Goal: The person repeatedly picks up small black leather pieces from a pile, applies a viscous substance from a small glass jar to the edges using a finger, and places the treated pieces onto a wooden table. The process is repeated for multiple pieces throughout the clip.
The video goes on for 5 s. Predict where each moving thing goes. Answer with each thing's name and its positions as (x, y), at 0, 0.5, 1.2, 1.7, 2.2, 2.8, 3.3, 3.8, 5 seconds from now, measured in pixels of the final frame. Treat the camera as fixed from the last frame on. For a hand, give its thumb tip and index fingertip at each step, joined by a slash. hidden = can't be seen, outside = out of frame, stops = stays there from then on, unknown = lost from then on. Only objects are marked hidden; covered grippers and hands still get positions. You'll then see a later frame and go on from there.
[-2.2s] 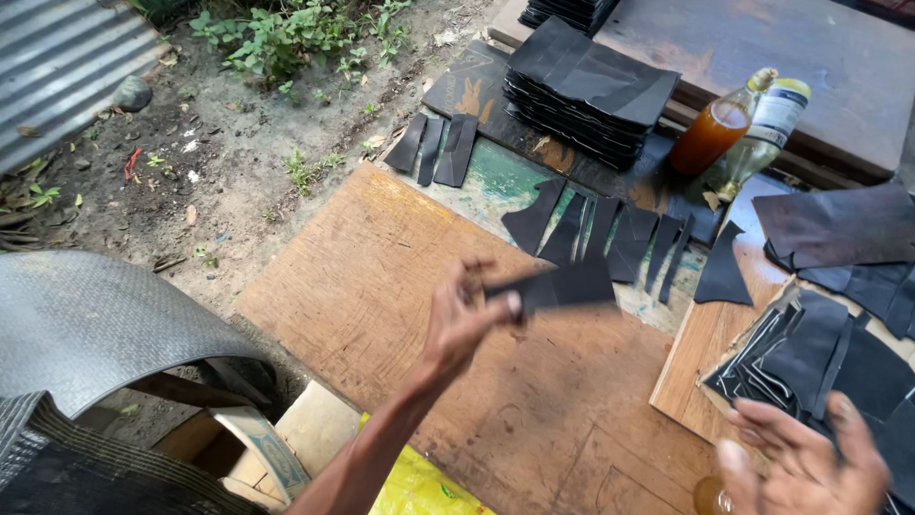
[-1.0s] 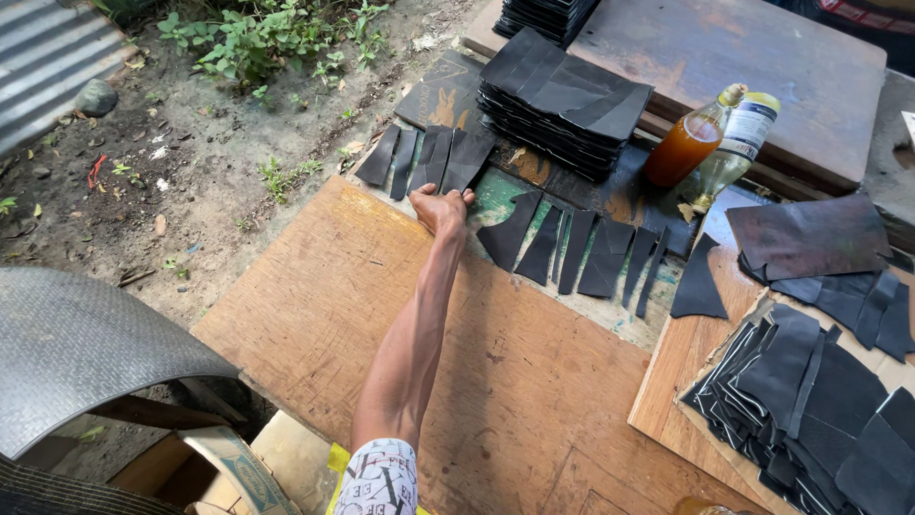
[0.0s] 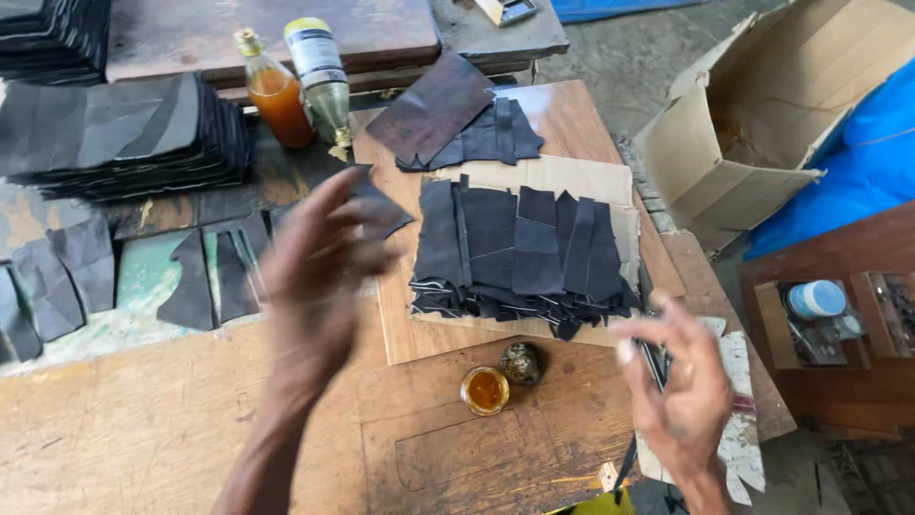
narrow black leather strip: (579, 246) (587, 240) (589, 210) (422, 409) (378, 457) (411, 333) (406, 335) (388, 309) (470, 419)
left hand: (366, 253)/(359, 212) (579, 242)/(583, 194) (586, 196)/(588, 135) (422, 375)/(420, 346) (382, 420)/(369, 377) (420, 305)/(436, 231) (419, 303)/(440, 232) (407, 289)/(426, 210) (471, 419)/(457, 350)
right hand: (622, 347)/(654, 294) (617, 268)/(660, 210) (626, 270)/(639, 216) (561, 382)/(524, 360) (534, 397)/(497, 392) (538, 406)/(497, 393) (536, 401)/(502, 400) (520, 286)/(511, 212) (501, 407)/(504, 349)

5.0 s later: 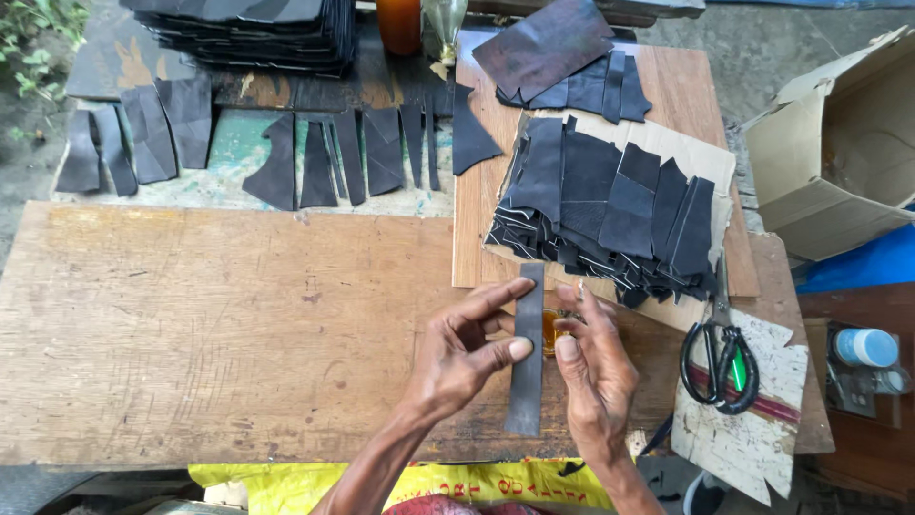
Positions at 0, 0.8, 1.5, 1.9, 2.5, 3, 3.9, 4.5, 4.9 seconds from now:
narrow black leather strip: (528, 349) (530, 352) (532, 347) (527, 330) (515, 301) (512, 294) (505, 280) (495, 275) (503, 283)
left hand: (529, 349)/(526, 285) (538, 358)/(534, 281) (537, 349)/(534, 275) (534, 331)/(524, 255) (523, 327)/(505, 248) (528, 328)/(504, 240) (525, 332)/(494, 227) (516, 326)/(475, 221) (522, 338)/(489, 227)
right hand: (563, 344)/(578, 291) (560, 353)/(553, 316) (561, 359)/(554, 306) (551, 354)/(549, 311) (555, 346)/(554, 286) (558, 351)/(544, 301) (546, 369)/(537, 310) (526, 372)/(536, 332) (522, 370)/(534, 321)

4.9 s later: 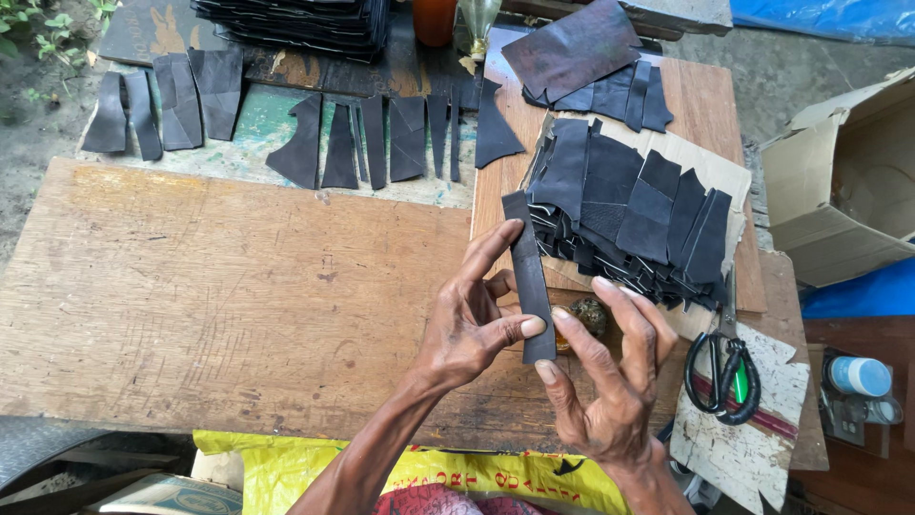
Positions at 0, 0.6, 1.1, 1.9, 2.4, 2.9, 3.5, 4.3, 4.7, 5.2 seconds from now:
narrow black leather strip: (530, 278) (528, 271) (520, 269) (524, 291) (533, 293) (539, 293) (537, 297) (456, 307) (407, 324) (417, 339)
left hand: (547, 333)/(519, 221) (546, 326)/(513, 218) (537, 320)/(503, 216) (526, 343)/(514, 236) (538, 346)/(522, 236) (543, 349)/(530, 234) (540, 349)/(523, 238) (460, 316)/(430, 267) (406, 325)/(377, 270) (387, 363)/(386, 340)
right hand: (543, 364)/(558, 318) (567, 376)/(560, 328) (568, 380)/(560, 340) (597, 352)/(568, 334) (597, 352)/(573, 345) (566, 371)/(560, 320) (574, 378)/(556, 364) (595, 369)/(562, 333) (610, 366)/(578, 350) (603, 363)/(567, 342)

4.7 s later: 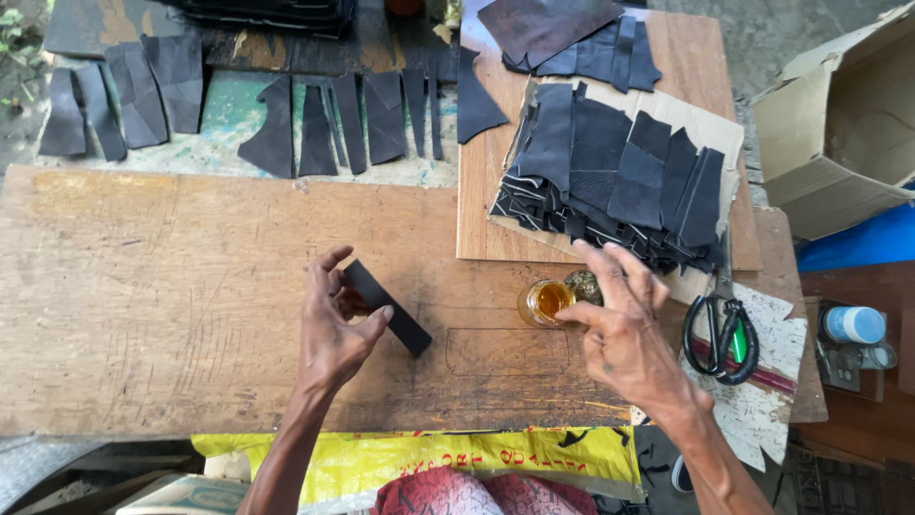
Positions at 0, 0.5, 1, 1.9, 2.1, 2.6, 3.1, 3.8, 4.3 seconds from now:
narrow black leather strip: (387, 308) (401, 322) (481, 323) (525, 338) (520, 330) (530, 343) (522, 324) (503, 295) (505, 299)
left hand: (387, 308)/(351, 254) (371, 348)/(368, 325) (470, 353)/(480, 307) (523, 367)/(528, 282) (518, 356)/(520, 269) (525, 375)/(535, 288) (520, 352)/(521, 265) (512, 336)/(504, 260) (516, 341)/(507, 258)
right hand: (596, 333)/(563, 320) (589, 330)/(552, 313) (599, 307)/(570, 305) (552, 330)/(553, 283) (548, 333)/(539, 311) (572, 302)/(560, 273) (551, 323)/(544, 299) (592, 322)/(565, 304) (585, 331)/(558, 319)

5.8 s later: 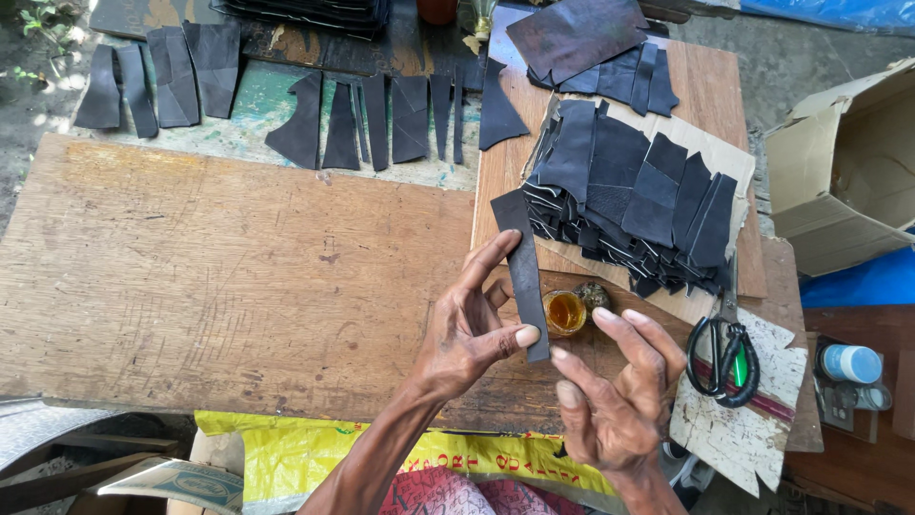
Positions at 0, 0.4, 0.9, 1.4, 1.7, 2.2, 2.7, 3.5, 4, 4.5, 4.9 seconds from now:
narrow black leather strip: (523, 275) (525, 277) (551, 317) (555, 352) (539, 303) (489, 259) (476, 256) (456, 248) (453, 251) (422, 303) (265, 57)
left hand: (538, 341)/(516, 234) (534, 338)/(515, 237) (540, 382)/(544, 272) (537, 419)/(564, 301) (535, 372)/(532, 254) (517, 322)/(475, 222) (501, 315)/(457, 220) (487, 302)/(434, 218) (482, 296)/(420, 222) (353, 314)/(332, 263) (257, 85)/(221, 80)
right hand: (563, 383)/(561, 347) (590, 387)/(565, 345) (589, 350)/(572, 296) (613, 318)/(596, 259) (567, 362)/(560, 297) (535, 369)/(534, 326) (540, 364)/(530, 318) (517, 371)/(510, 302) (511, 329)/(530, 288) (491, 298)/(512, 218) (538, 274)/(581, 215)

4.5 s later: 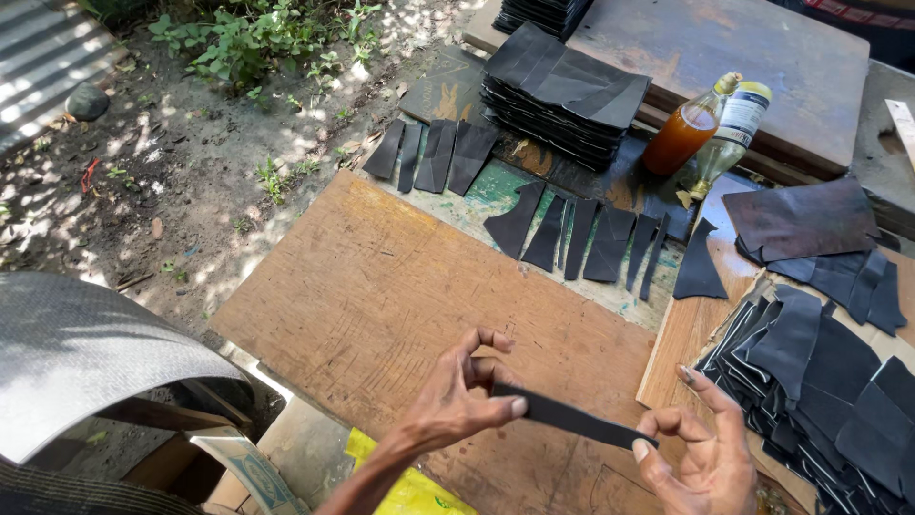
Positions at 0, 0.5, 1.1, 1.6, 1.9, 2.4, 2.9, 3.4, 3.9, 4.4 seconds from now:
narrow black leather strip: (572, 418) (498, 158) (481, 163) (481, 172) stops
left hand: (518, 406)/(508, 349) (486, 178)/(460, 166) (467, 191)/(443, 182) (461, 189)/(437, 183) (481, 185)/(469, 182) (624, 253)/(619, 262) outside (881, 451)/outside (873, 452)/outside (863, 457)/outside
right hand: (642, 442)/(689, 370) (697, 435)/(774, 397) unknown

